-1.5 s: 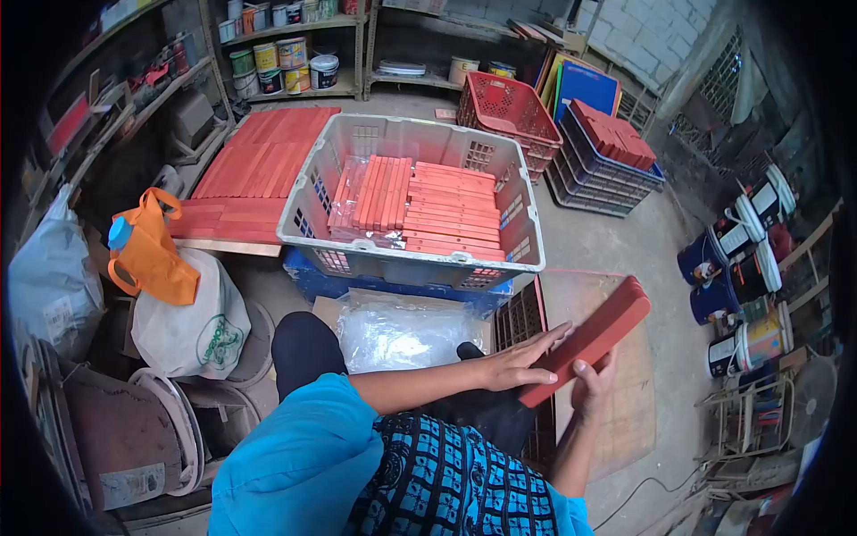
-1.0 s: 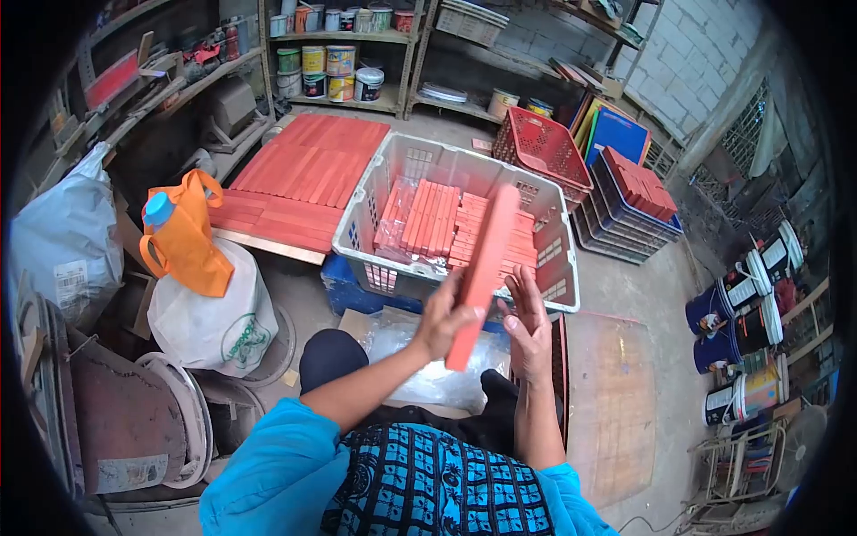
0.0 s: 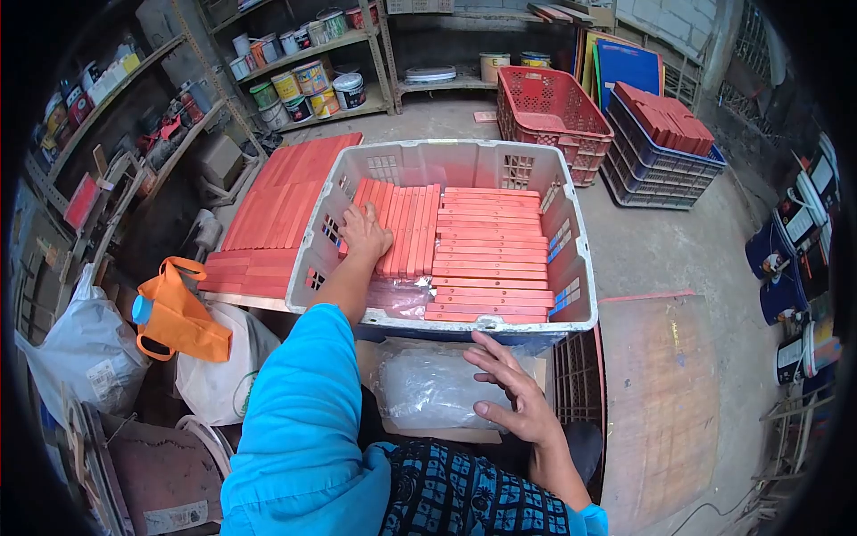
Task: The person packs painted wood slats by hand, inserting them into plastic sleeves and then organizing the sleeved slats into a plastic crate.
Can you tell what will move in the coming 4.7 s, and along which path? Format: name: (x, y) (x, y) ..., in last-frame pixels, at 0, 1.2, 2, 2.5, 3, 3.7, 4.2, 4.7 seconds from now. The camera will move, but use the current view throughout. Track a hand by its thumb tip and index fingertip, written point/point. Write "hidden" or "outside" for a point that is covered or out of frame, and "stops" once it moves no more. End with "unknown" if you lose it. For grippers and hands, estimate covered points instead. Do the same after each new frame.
stack of red wood slats: (371, 209) (372, 228) stops
single red wood slat: hidden (355, 205) (336, 181) (258, 247) (229, 258) (300, 227) (663, 386) (638, 463)
left hand: (384, 232)/(367, 204) (356, 227)/(341, 224) (330, 193)/(322, 195) (269, 290)/(280, 275) (243, 300)/(251, 281) (285, 298)/(299, 279) (318, 326)/(347, 317) (404, 365)/(412, 365)
right hand: (475, 409)/(468, 357) (450, 425)/(436, 380) (435, 423)/(421, 381) (389, 206)/(395, 176) (356, 237)/(358, 210) (279, 239)/(292, 200) (650, 398)/(666, 388) (528, 393)/(524, 377)

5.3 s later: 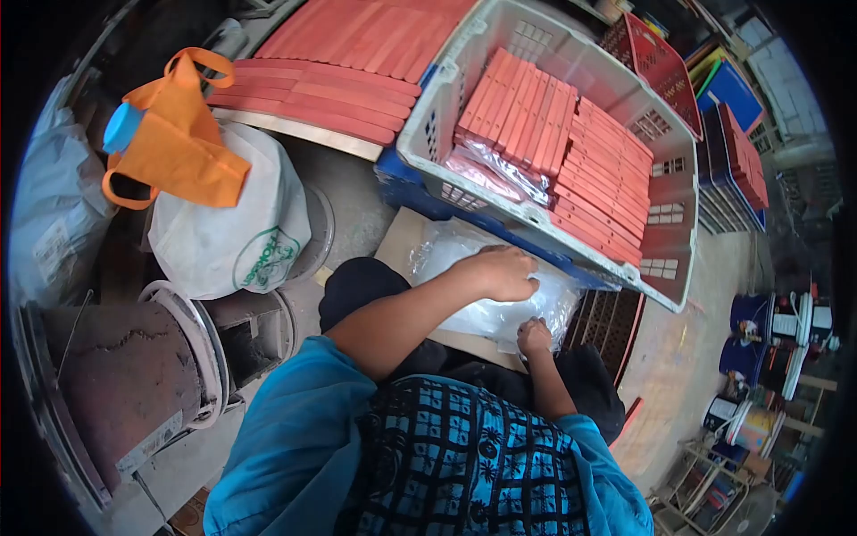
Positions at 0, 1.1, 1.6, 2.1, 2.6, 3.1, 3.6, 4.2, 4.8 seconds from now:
clear plastic sleeve: (498, 292) (563, 289) (487, 290) (534, 309) (549, 368) (644, 303) (656, 191) (637, 202) (635, 205)
left hand: (532, 285)/(527, 271) (539, 285)/(557, 292) (423, 245)/(433, 247) (458, 260)/(464, 260) (556, 369)/(559, 356) (634, 232)/(632, 242) (634, 119)/(617, 93) (605, 223)/(615, 194) (615, 222)/(622, 191)
right hand: (520, 332)/(521, 332) (564, 348)/(566, 327) (539, 331)/(531, 332) (615, 332)/(610, 331) (577, 369)/(583, 359) (617, 368)/(655, 333) (674, 216)/(670, 204) (658, 213)/(660, 206) (676, 263)/(673, 252)

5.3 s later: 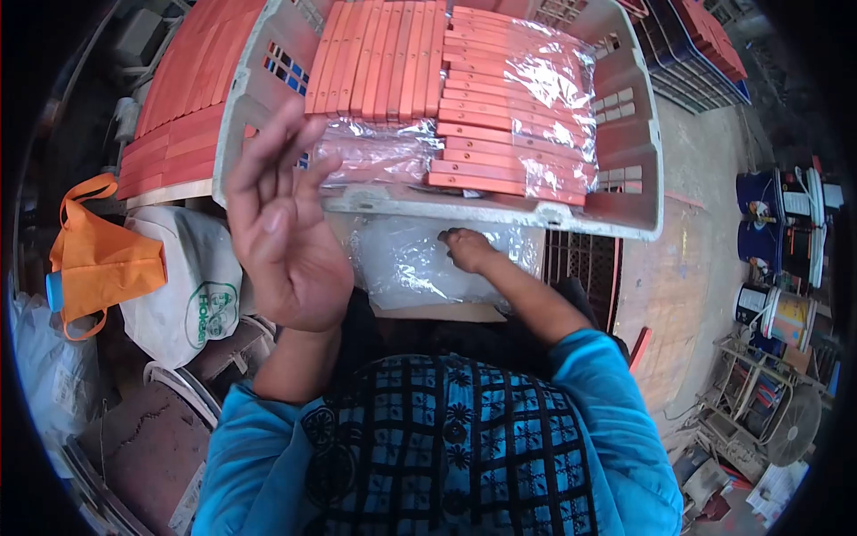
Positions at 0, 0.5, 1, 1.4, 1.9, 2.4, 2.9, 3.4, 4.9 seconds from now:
single red wood slat: (639, 350) (639, 350) (639, 350) (639, 350) (639, 350) (639, 350) (639, 350) (639, 350) (653, 325)
clear plastic sleeve: (442, 261) (441, 259) (491, 215) (498, 55) (496, 86) (473, 78) stops
left hand: (266, 212)/(260, 119) (238, 227)/(234, 141) (184, 244)/(179, 165) (185, 229)/(189, 153) (189, 224)/(200, 150) (193, 226)/(206, 148) (199, 226)/(212, 145) (228, 247)/(225, 166) (440, 292)/(429, 284)
right hand: (451, 255)/(443, 239) (446, 247)/(439, 242) (509, 123)/(491, 127) (522, 44)/(520, 48) (519, 56)/(529, 50) (472, 123)/(462, 56) (508, 85)/(506, 19) (647, 357)/(665, 357) (624, 334)/(639, 329)

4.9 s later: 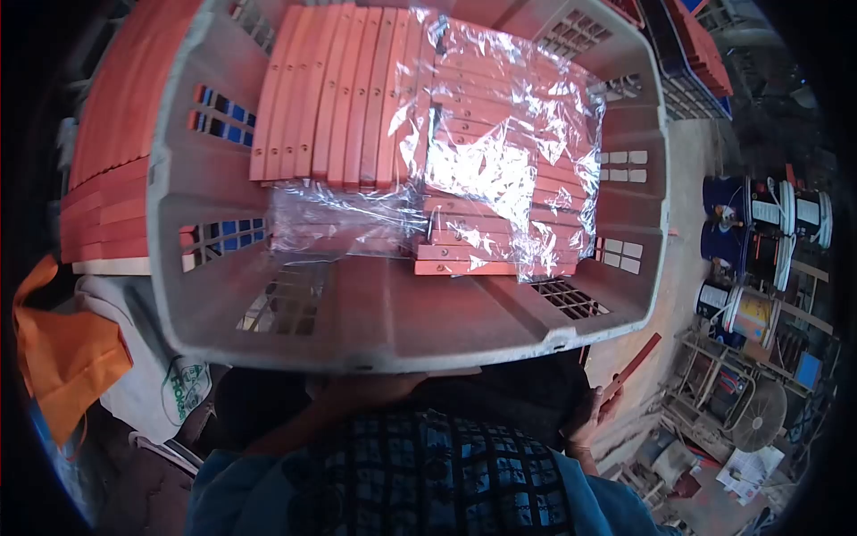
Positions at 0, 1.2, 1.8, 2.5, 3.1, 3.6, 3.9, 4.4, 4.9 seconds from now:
single red wood slat: (627, 374) (609, 114) (578, 119) (578, 119) (578, 119) (578, 119) hidden hidden hidden
bunch of red wood slats: (127, 212) (127, 212) (127, 212) (125, 218) (144, 238) (144, 256) (138, 253) hidden hidden
left hand: (428, 375)/(412, 357) (362, 472)/(353, 443) (167, 368)/(190, 357) (139, 269)/(155, 258) (165, 277)/(181, 276) (158, 288)/(175, 278) (149, 278)/(160, 273) unknown
right hand: (599, 388)/(613, 377) (607, 120)/(620, 129) (163, 93)/(186, 47) (142, 211)/(142, 160) (148, 215)/(154, 184) (146, 242)/(165, 215) (139, 250)/(155, 242) unknown

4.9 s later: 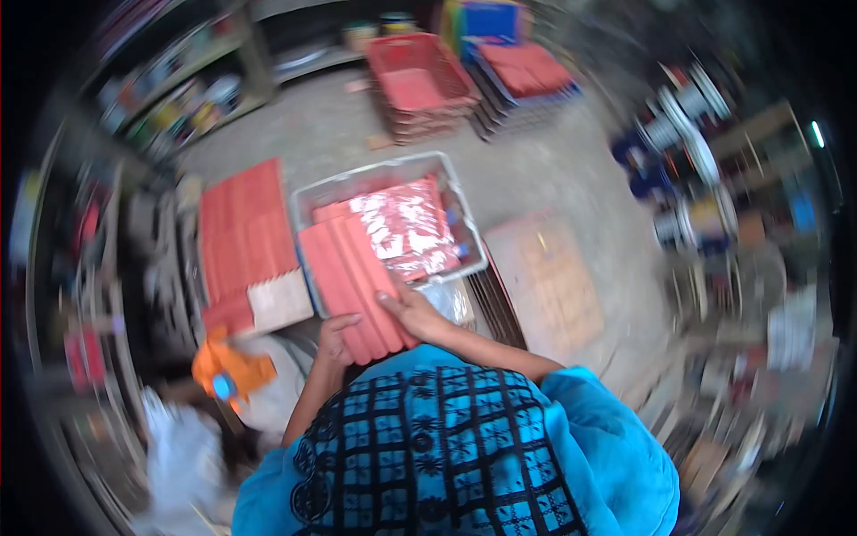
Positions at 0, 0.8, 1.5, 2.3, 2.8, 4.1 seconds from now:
bunch of red wood slats: (354, 289) (428, 299) (578, 339) (643, 393) (659, 430) (731, 393)
left hand: (355, 317)/(364, 297) (407, 318)/(419, 299) (559, 346)/(559, 334) (635, 398)/(634, 393) (653, 436)/(652, 429) (726, 393)/(723, 397)
right hand: (379, 295)/(383, 271) (430, 336)/(457, 312) (577, 366)/(592, 355) (634, 412)/(639, 409) (645, 444)/(647, 442) (727, 414)/(725, 410)

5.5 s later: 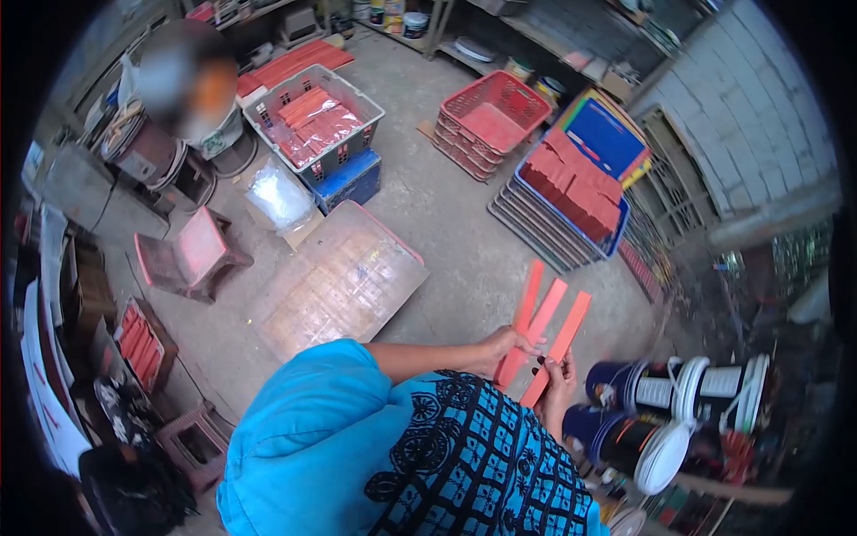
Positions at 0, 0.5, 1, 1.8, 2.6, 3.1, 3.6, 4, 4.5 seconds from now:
bunch of red wood slats: (536, 330) (442, 201) (359, 122) (387, 143) (353, 119) (339, 106) (320, 128) (324, 128) (334, 131)
small bunch of red wood slats: (557, 348) (583, 159) (435, 48) (329, 123) (321, 115) stops
left hand: (532, 350)/(544, 339) (459, 203)/(452, 195) (368, 113)/(364, 116) (383, 133)/(380, 146) (358, 108)/(353, 116) (340, 112)/(340, 118) (333, 127)/(332, 135) (313, 146)/(310, 150) (311, 142)/(311, 151)
right hand: (550, 360)/(562, 346) (586, 172)/(576, 169) (444, 56)/(436, 60) (337, 124)/(325, 121) (347, 109)/(343, 118) (337, 95)/(331, 106) (335, 119)/(315, 122) (335, 120)/(324, 124) (341, 120)/(333, 130)

